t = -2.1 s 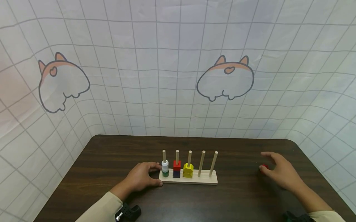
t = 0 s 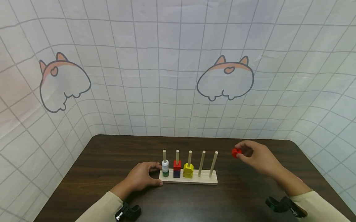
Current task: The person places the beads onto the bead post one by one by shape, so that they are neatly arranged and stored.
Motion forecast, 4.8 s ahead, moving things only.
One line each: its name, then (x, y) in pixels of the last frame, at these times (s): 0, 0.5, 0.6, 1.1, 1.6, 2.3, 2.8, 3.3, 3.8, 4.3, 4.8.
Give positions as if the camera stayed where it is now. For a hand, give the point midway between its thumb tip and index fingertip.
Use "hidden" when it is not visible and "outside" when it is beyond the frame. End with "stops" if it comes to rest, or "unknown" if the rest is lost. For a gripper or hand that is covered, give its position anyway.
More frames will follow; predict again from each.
red hexagonal bead: (236, 152) (231, 148) (229, 147) (221, 143) (214, 143) (202, 145) (196, 147) (191, 148) (189, 152) (189, 156) (189, 161)
right hand: (233, 151) (228, 147) (227, 146) (219, 143) (212, 142) (201, 144) (195, 146) (191, 147) (189, 151) (189, 152) (192, 151)

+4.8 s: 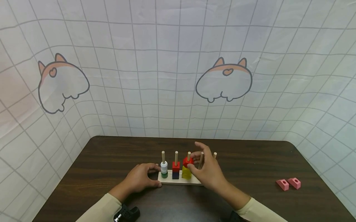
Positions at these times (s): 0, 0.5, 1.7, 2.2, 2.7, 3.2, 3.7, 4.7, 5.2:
pink trapezoid bead: (283, 184) (283, 184) (283, 184) (283, 184) (283, 184) (283, 184) (283, 184) (275, 180) (267, 179)
right hand: (191, 152) (192, 154) (215, 152) (242, 154) (263, 164) (274, 170) (272, 174) (267, 173) (262, 174)

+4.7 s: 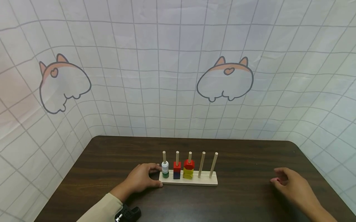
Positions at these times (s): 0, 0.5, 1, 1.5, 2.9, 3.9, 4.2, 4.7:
pink trapezoid bead: (278, 181) (270, 180) (252, 174) (238, 161) (218, 147) (203, 154) (202, 157) (200, 166)
right hand: (269, 174) (265, 175) (248, 172) (237, 159) (217, 148) (203, 153) (202, 155) (201, 159)

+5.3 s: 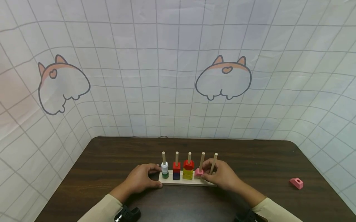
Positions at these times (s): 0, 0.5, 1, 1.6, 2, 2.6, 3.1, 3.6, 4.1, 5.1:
pink trapezoid bead: (296, 183) (296, 183) (296, 183) hidden hidden (292, 179) (273, 175) (249, 168) (236, 159) (221, 147)
right hand: (200, 170) (202, 171) (228, 167) (269, 167) (285, 169) (283, 171) (266, 172) (244, 166) (232, 157) (220, 148)

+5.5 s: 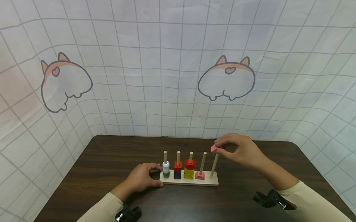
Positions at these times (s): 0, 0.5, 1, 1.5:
pink trapezoid bead: (216, 149) (207, 151) (203, 153) (203, 159)
right hand: (214, 149) (206, 150) (203, 152) (201, 154)

